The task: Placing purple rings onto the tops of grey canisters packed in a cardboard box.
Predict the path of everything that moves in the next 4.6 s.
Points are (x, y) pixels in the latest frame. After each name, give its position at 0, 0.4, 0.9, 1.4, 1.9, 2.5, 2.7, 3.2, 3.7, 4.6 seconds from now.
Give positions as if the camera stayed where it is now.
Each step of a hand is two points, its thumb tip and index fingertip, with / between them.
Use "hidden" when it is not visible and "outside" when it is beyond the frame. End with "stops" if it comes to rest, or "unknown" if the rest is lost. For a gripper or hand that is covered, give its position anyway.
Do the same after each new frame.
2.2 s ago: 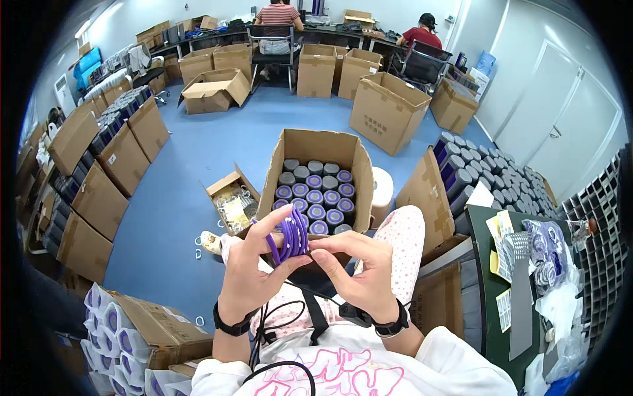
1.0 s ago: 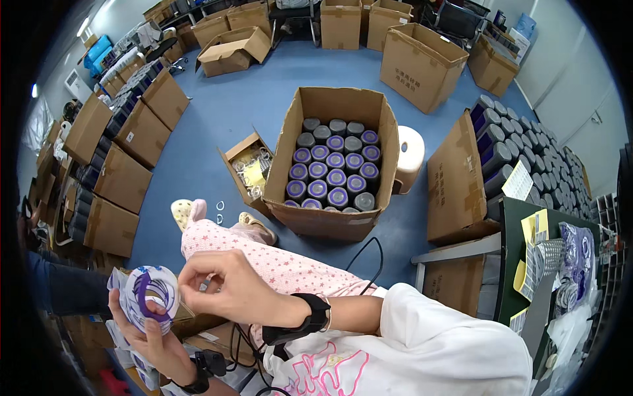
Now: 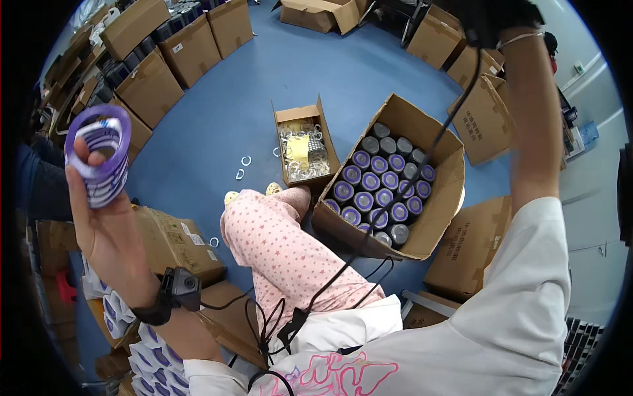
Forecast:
stack of purple rings: (103, 173) (262, 106) (282, 118) (303, 92) (314, 84) (303, 87) (302, 93) (306, 107) (314, 100) hidden
purple ring: (98, 141) (271, 101) (291, 119) (312, 94) (324, 85) (313, 86) (312, 94) (317, 108) (324, 99) hidden
left hand: (77, 175)/(89, 135) (265, 99)/(255, 97) (290, 109)/(277, 108) (314, 88)/(299, 82) (323, 82)/(314, 75) (306, 85)/(307, 78) (312, 89)/(300, 82) (318, 104)/(309, 100) (325, 96)/(315, 89) unknown
right hand: outside (315, 130)/(316, 118) (459, 135)/(455, 134) (393, 176)/(401, 161) (393, 175)/(397, 160) (394, 174)/(397, 168) (397, 169)/(409, 169) (391, 173)/(406, 167) (393, 176)/(413, 162) (393, 177)/(415, 158)

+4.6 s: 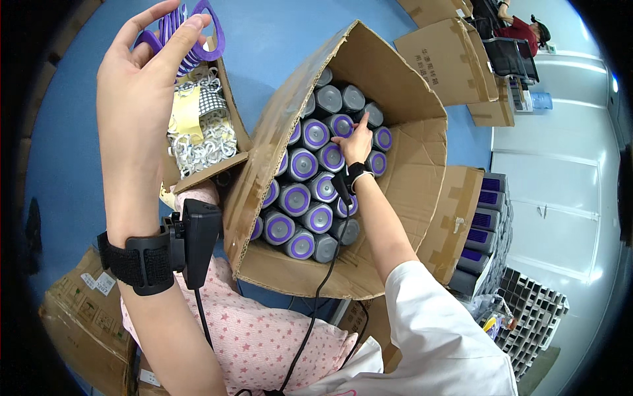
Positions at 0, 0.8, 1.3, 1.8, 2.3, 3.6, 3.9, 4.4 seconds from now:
stack of purple rings: hidden (185, 43) (193, 38) (194, 37) (200, 36) (234, 68) (241, 63) (269, 56)
purple ring: hidden (213, 33) (223, 30) (226, 30) (228, 30) (372, 136) (363, 140) (362, 138)
right hand: (334, 141)/(369, 114) (334, 140)/(368, 113) (333, 140)/(371, 121) (336, 140)/(374, 115) (342, 136)/(381, 127) (378, 142)/(386, 137) (374, 145)/(377, 141) (369, 146)/(373, 145)

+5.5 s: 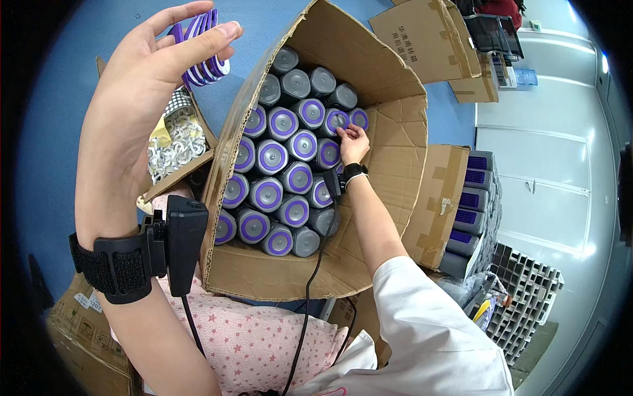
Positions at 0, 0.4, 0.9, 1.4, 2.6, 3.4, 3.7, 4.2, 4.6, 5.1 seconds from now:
stack of purple rings: (200, 49) (198, 49) (198, 53) (200, 53) (168, 61) (144, 97) (122, 109) (81, 130) (88, 133) (91, 126)
purple ring: (337, 122) (335, 122) (334, 123) (335, 122) (304, 115) stops
purple ring: hidden hidden hidden hidden (187, 46) (153, 90) (136, 99) (139, 105) (114, 113) (111, 120)
left hand: (237, 32)/(214, 16) (235, 28)/(209, 14) (228, 39)/(204, 17) (235, 34)/(209, 20) (172, 37)/(165, 23) (165, 123)/(119, 45) (141, 131)/(94, 57) (92, 128)/(71, 106) (104, 138)/(86, 103) (109, 133)/(92, 99)
right hand: (339, 128)/(348, 126) (340, 130)/(348, 128) (330, 133)/(344, 120) (329, 126)/(346, 116) (333, 104)/(328, 98) (170, 107)/(166, 96) (151, 109)/(152, 103) (145, 107)/(144, 107) (125, 136)/(119, 131) (126, 129)/(115, 131)

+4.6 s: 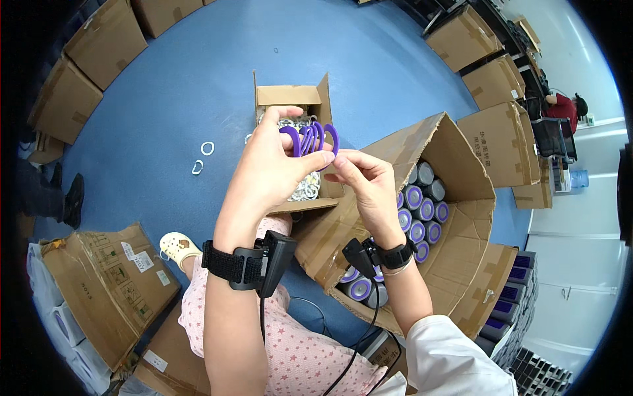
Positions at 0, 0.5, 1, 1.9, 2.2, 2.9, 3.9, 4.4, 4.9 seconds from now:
stack of purple rings: (303, 140) (310, 137) (315, 137) (319, 144) (320, 146) (306, 115) (343, 129) (390, 158) (381, 118)
purple ring: (331, 142) (333, 145) (337, 145) (338, 148) (341, 149) (328, 99) (368, 122) (416, 183) (418, 185)
left hand: (329, 154)/(300, 116) (338, 155)/(307, 117) (342, 155)/(312, 117) (335, 165)/(321, 126) (339, 166)/(323, 123) (316, 90)/(302, 88) (353, 102)/(340, 94) (411, 173)/(396, 146) (406, 131)/(387, 107)
right hand: (338, 161)/(327, 155) (348, 159)/(332, 154) (350, 160)/(338, 155) (345, 166)/(338, 164) (343, 167)/(340, 163) (362, 132)/(353, 132) (395, 138)/(366, 134) (440, 191)/(425, 179) (412, 184)/(414, 182)

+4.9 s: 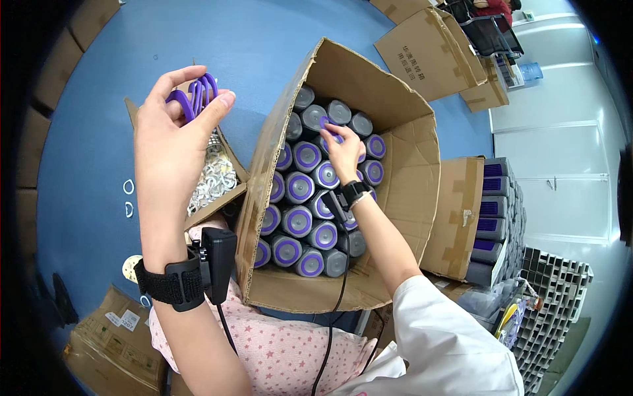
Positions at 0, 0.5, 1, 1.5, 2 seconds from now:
stack of purple rings: (195, 99) (179, 110) (171, 122) (177, 118) (176, 118)
purple ring: (329, 131) (290, 123) (283, 125) stops
left hand: (228, 97)/(205, 79) (207, 105)/(184, 87) (200, 111)/(177, 92) stops
right hand: (321, 133)/(324, 129) (284, 134)/(282, 128) (279, 137)/(277, 132) (281, 139)/(276, 131) (283, 138)/(291, 111)

